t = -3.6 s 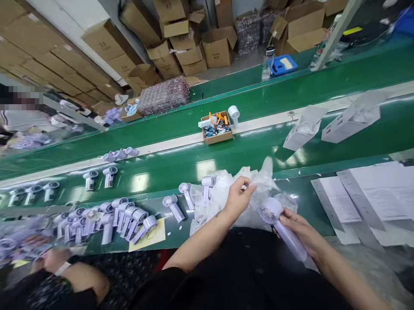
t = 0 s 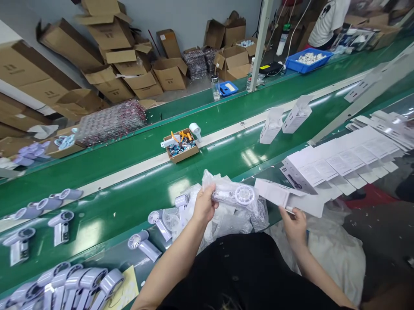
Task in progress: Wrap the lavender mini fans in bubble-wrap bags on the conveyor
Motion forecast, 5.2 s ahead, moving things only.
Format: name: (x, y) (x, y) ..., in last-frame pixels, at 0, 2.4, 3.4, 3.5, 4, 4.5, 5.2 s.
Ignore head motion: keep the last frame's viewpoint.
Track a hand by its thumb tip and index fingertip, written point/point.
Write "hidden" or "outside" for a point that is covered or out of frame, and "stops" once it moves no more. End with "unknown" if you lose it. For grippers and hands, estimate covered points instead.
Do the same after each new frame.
lavender mini fan: (144, 245) hidden (275, 201) (277, 205) (273, 209) (270, 204) (275, 205)
bubble-wrap bag: hidden (255, 206) (264, 197) (266, 188) (257, 183) (256, 183) (274, 207)
white retail box: (288, 198) (249, 137) stops
right hand: (279, 210)/(287, 210) (249, 156)/(249, 147) (276, 199)/(272, 199) (274, 200)/(270, 196) (268, 204)/(268, 196) (268, 200)/(272, 198) (295, 195)/(296, 193)

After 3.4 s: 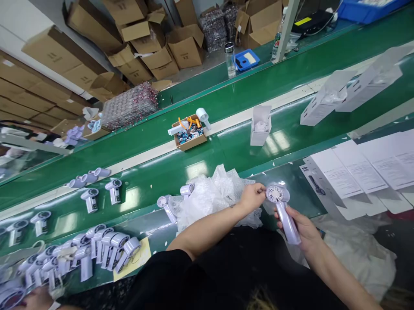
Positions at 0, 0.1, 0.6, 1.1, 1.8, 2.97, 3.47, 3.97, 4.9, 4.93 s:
lavender mini fan: (283, 211) (283, 216) (275, 225) (273, 217) (283, 221) (285, 200) hidden hidden hidden hidden
lavender mini fan: (167, 208) (167, 208) (167, 208) (167, 208) (167, 208) (167, 208) (167, 208) (162, 213) (275, 212) (273, 211)
bubble-wrap bag: (272, 200) (275, 191) (264, 186) (263, 184) (280, 217) (284, 193) hidden hidden hidden hidden
bubble-wrap bag: hidden hidden hidden hidden hidden hidden hidden (237, 197) (252, 188) (252, 188)
white retail box: (322, 188) (322, 188) (322, 188) (322, 188) (322, 188) (280, 179) (267, 149) (256, 125) stops
left hand: (266, 192)/(267, 192) (264, 192)/(264, 193) (258, 199)/(261, 198) (263, 215)/(265, 217) (278, 215)/(277, 210) (277, 200)/(277, 187) (169, 202)/(175, 200) (167, 216)/(169, 219) unknown
right hand: (284, 209)/(280, 206) (282, 210)/(278, 203) (272, 215)/(275, 203) (273, 210)/(279, 206) (310, 211)/(313, 207) (270, 200)/(274, 187) unknown

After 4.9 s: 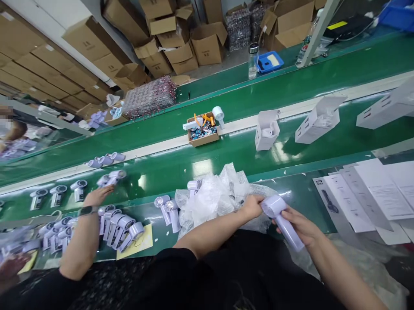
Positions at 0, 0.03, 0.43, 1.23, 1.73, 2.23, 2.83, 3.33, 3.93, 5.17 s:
lavender mini fan: (283, 221) (280, 220) (278, 228) (293, 235) (287, 231) (287, 216) (268, 207) (262, 204) (276, 213) hidden
bubble-wrap bag: (259, 193) (260, 193) (256, 190) (269, 197) (262, 207) (284, 211) (266, 205) (256, 198) (276, 209) hidden
white retail box: (333, 205) (333, 205) (333, 205) (333, 205) (333, 205) (333, 205) (334, 194) (285, 202) (283, 201) (268, 142)
right hand: (283, 212)/(279, 206) (280, 211)/(275, 206) (272, 219)/(271, 208) (282, 220)/(284, 216) (284, 220)/(288, 223) (303, 215)/(302, 218) (338, 232)/(335, 237) (286, 199)/(284, 190) (287, 203)/(284, 201) (265, 157)/(267, 145)

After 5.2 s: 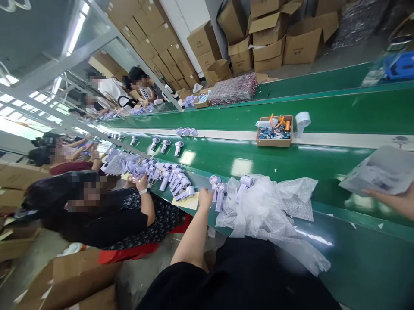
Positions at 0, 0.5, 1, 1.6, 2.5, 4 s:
lavender mini fan: (220, 195) (220, 187) (366, 232) (333, 240) (335, 277) (377, 242)
bubble-wrap bag: (296, 196) (296, 196) (297, 189) (307, 201) (319, 214) (355, 229)
white retail box: (378, 173) (396, 161) stops
left hand: (213, 189)/(211, 189) (225, 192)/(221, 194) (316, 193)/(310, 188) (319, 210)/(316, 212) (312, 250)/(316, 249) (344, 215)/(329, 203)
right hand: (366, 190)/(375, 177) (378, 194)/(393, 194) (375, 224)/(371, 221) (326, 228)/(324, 224) (327, 248)/(335, 242) (408, 292)/outside

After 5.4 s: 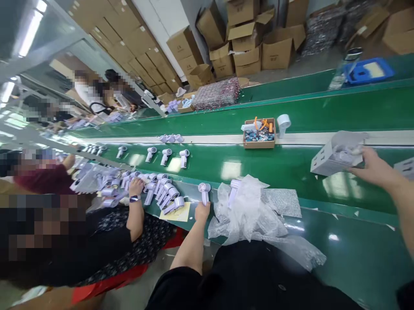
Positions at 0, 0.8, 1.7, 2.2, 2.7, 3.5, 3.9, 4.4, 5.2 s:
lavender mini fan: (204, 193) (361, 245) (322, 253) (331, 266) (336, 288) (318, 240) (311, 206) (351, 249) hidden
bubble-wrap bag: (282, 202) (283, 198) (310, 211) (301, 229) (333, 276) (316, 238) (306, 203) (355, 249) (308, 216)
white retail box: outside outside outside outside outside (385, 251) (330, 232) (336, 236) (306, 199)
left hand: (209, 202)/(206, 206) (301, 208)/(299, 208) (298, 228)/(303, 231) (318, 238)/(320, 242) (326, 272)/(323, 275) (304, 212)/(299, 215) (293, 185)/(286, 182) (327, 240)/(335, 236) (321, 251)/(319, 223)

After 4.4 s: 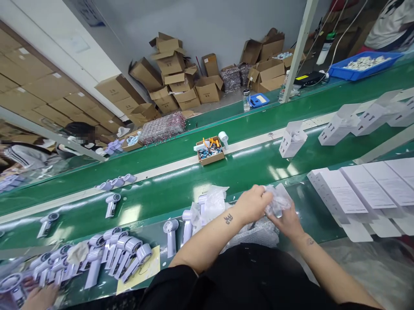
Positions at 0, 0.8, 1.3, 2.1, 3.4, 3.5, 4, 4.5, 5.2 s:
lavender mini fan: (188, 225) (188, 225) (188, 223) (244, 214) (264, 227) (266, 225) (275, 239) (273, 237) (276, 233)
bubble-wrap bag: (277, 201) (255, 196) hidden hidden hidden hidden hidden hidden hidden
bubble-wrap bag: hidden (216, 199) (216, 199) (212, 199) (243, 193) (245, 201) (251, 202) (244, 201) (260, 204)
white retail box: (281, 205) (257, 188) (254, 155) (267, 149) stops
left hand: (264, 204)/(268, 199) (268, 216)/(262, 197) (191, 232)/(186, 231) (202, 218)/(207, 210) (241, 207)/(241, 209) (242, 209)/(241, 212) (254, 201)/(254, 205) (253, 224)/(258, 222) (263, 226)/(264, 226)
right hand: (266, 212)/(272, 200) (261, 197)/(256, 189) (253, 159)/(251, 152) (240, 207)/(239, 203) (260, 218)/(258, 208) (262, 216)/(261, 208) (271, 233)/(265, 206) (265, 224)/(263, 216) (269, 217)/(274, 214)

